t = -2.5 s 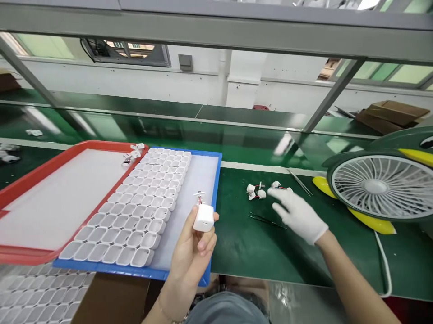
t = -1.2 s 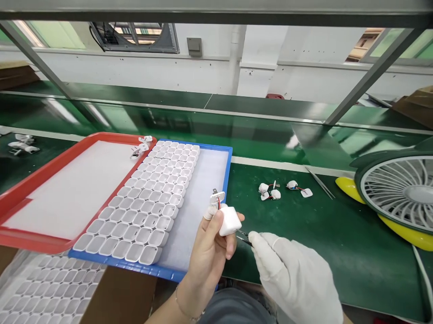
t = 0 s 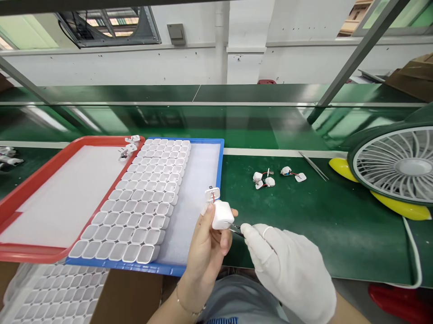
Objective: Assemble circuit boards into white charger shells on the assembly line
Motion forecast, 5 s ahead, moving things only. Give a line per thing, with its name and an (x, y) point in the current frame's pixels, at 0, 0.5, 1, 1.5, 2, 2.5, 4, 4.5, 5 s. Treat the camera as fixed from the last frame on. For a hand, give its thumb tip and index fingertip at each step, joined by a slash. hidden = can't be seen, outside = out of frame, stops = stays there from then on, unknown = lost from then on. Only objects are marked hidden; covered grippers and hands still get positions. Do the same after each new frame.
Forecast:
white charger shell with wired plug cap: (222, 215) (221, 219) (231, 243) (232, 251) (232, 241) (223, 218) (193, 294) (90, 173) (113, 162)
black tweezers: (236, 230) (236, 240) hidden hidden hidden hidden (264, 221) stops
left hand: (216, 201)/(229, 212) (212, 205)/(222, 212) (237, 260)/(211, 238) (242, 261)/(227, 234) (237, 235)/(217, 215) (221, 205)/(230, 213) (207, 319)/(211, 308) (105, 169)/(93, 175) (126, 168)/(122, 166)
right hand: (261, 242)/(245, 228) (260, 247)/(245, 235) (269, 212)/(262, 201) (245, 259)/(238, 264) (231, 243)/(235, 237) (228, 226)/(223, 206) (195, 241)/(212, 241) unknown

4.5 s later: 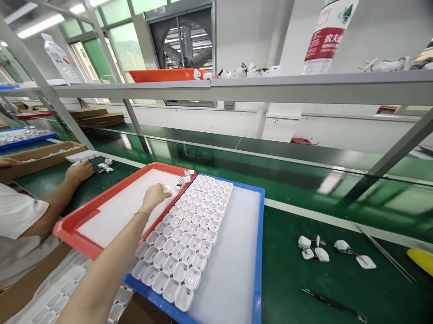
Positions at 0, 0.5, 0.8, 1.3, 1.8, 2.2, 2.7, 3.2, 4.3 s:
white charger shell with wired plug cap: (167, 190) (180, 185) stops
circuit board with wired plug cap: (343, 247) (343, 247) (351, 251) (370, 260) (356, 286) (355, 307) (328, 313) (306, 302) (326, 309)
white charger shell: (184, 298) (184, 298) (182, 295) (176, 289) (170, 281) (300, 308) (292, 308) (288, 303) (316, 311)
left hand: (176, 189)/(168, 192) (197, 194)/(191, 191) (215, 254)/(205, 265) (192, 314)/(188, 301) (186, 289)/(181, 286) (302, 323)/(292, 274) (293, 321)/(292, 282) (287, 318)/(290, 280) outside/(341, 313)

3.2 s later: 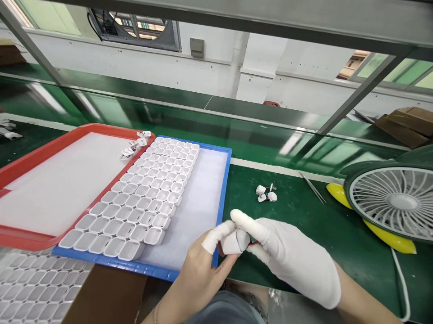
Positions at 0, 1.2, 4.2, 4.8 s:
circuit board with wired plug cap: (245, 239) (259, 241) hidden hidden
white charger shell: (233, 242) (254, 243) (184, 219) (198, 227)
left hand: (232, 253)/(235, 225) (258, 263)/(270, 241) (175, 209)/(183, 216) (186, 221)/(199, 219)
right hand: (252, 244)/(234, 214) (260, 252)/(269, 250) (292, 268)/(271, 237) (272, 232)/(266, 225)

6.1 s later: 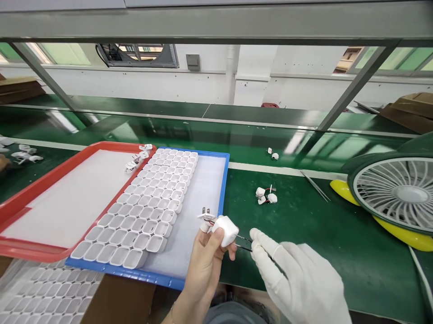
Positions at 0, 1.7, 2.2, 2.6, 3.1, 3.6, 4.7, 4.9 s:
black tweezers: (246, 245) hidden hidden hidden hidden hidden (297, 233) (297, 233)
white charger shell: (225, 231) (100, 190) (123, 175) stops
circuit board with wired plug cap: (272, 198) (272, 198) (272, 198) (272, 198) (264, 203) hidden (260, 230) (264, 232)
white charger shell: (155, 244) (155, 244) (155, 244) (155, 244) (155, 249) (154, 255) (231, 245) (235, 249)
left hand: (224, 226)/(224, 225) (106, 179)/(107, 181) (113, 185)/(107, 180) (113, 183)/(101, 173) (158, 255)/(160, 248) (151, 263)/(158, 258) (240, 256)/(229, 230) (245, 262)/(234, 234)

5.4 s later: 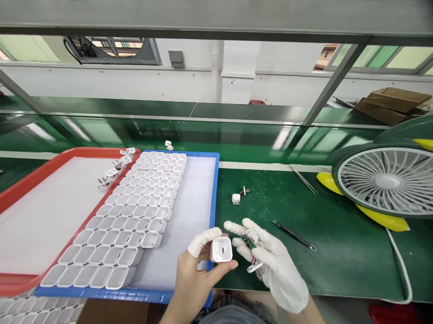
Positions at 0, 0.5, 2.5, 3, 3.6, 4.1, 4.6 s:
circuit board with wired plug cap: (248, 241) (244, 250) hidden hidden (235, 255) (235, 257) hidden
white charger shell: (222, 249) (227, 255) (224, 252) (228, 255) (230, 260) (235, 270) (221, 236)
left hand: (233, 259)/(219, 236) (228, 263)/(225, 237) (225, 256)/(225, 238) (225, 258)/(230, 239) (231, 267)/(228, 251) (241, 270)/(232, 264) (217, 220)/(223, 230)
right hand: (254, 245)/(246, 220) (250, 258)/(242, 242) unknown

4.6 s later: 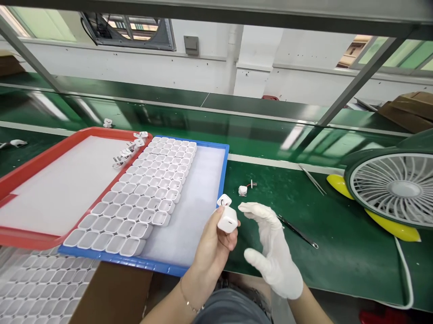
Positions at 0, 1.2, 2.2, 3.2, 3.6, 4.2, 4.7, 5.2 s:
black tweezers: (297, 231) (297, 231) (241, 233) hidden hidden (324, 233) stops
white charger shell: (227, 220) (226, 223) (225, 218) (84, 178) (113, 169) stops
left hand: (225, 204)/(230, 215) (225, 213)/(221, 213) (221, 206)/(218, 211) (98, 178)/(90, 180) (104, 176)/(99, 172) (243, 230)/(251, 237) (243, 238)/(253, 246) (243, 227)/(249, 232)
right hand: (244, 253)/(249, 211) (293, 221)/(293, 208) (253, 240)/(248, 228) unknown

